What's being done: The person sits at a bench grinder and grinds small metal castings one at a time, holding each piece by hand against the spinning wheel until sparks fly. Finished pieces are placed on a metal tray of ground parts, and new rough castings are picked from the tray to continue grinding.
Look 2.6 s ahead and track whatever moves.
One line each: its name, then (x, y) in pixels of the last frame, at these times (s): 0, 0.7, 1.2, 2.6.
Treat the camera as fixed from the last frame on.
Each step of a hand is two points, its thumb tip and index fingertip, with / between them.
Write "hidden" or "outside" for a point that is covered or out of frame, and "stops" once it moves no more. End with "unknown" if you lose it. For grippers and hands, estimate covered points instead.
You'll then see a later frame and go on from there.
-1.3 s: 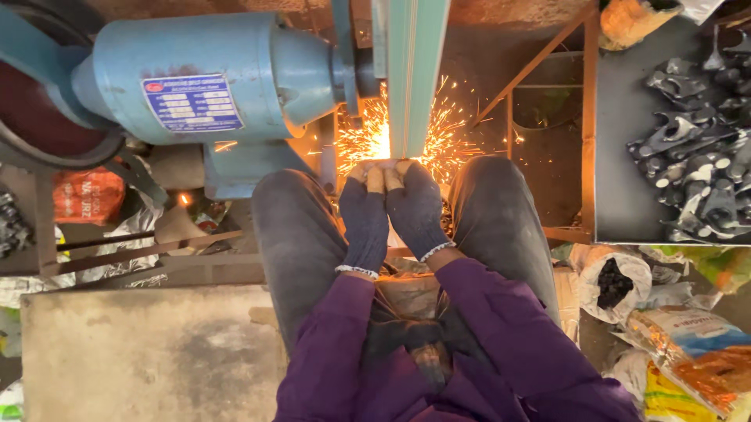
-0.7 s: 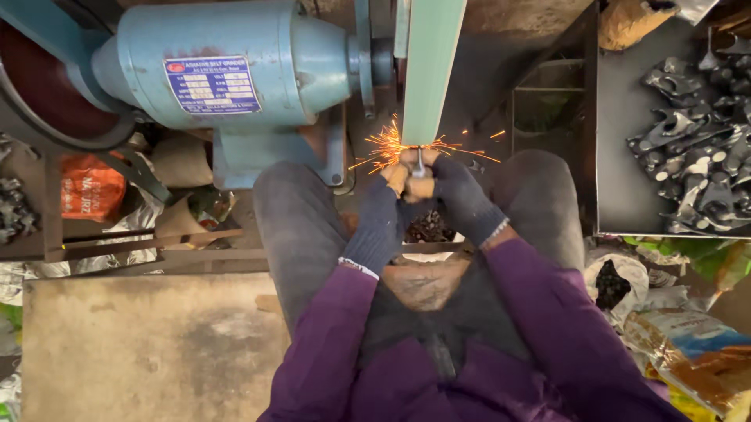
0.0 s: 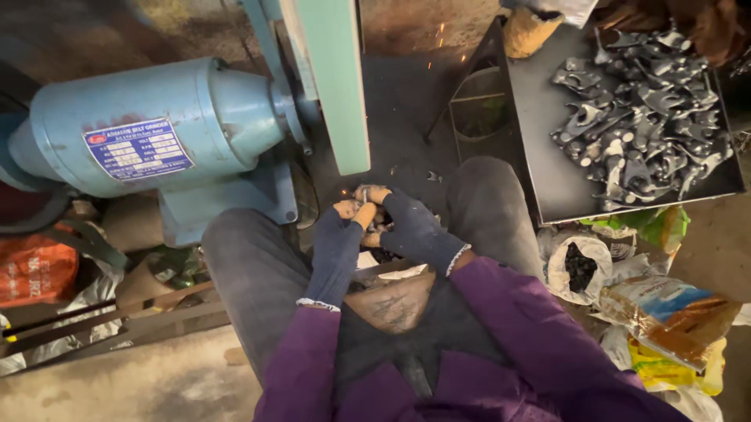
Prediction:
small forked metal casting: (368, 212) (370, 220) (363, 186) hidden
left hand: (368, 209)/(367, 212) (358, 209)/(376, 209) (352, 192)/(370, 189) (390, 223)/(374, 211)
right hand: (364, 239)/(362, 194) (361, 243)/(352, 201) (355, 194)/(349, 188) (573, 56)/(608, 38)

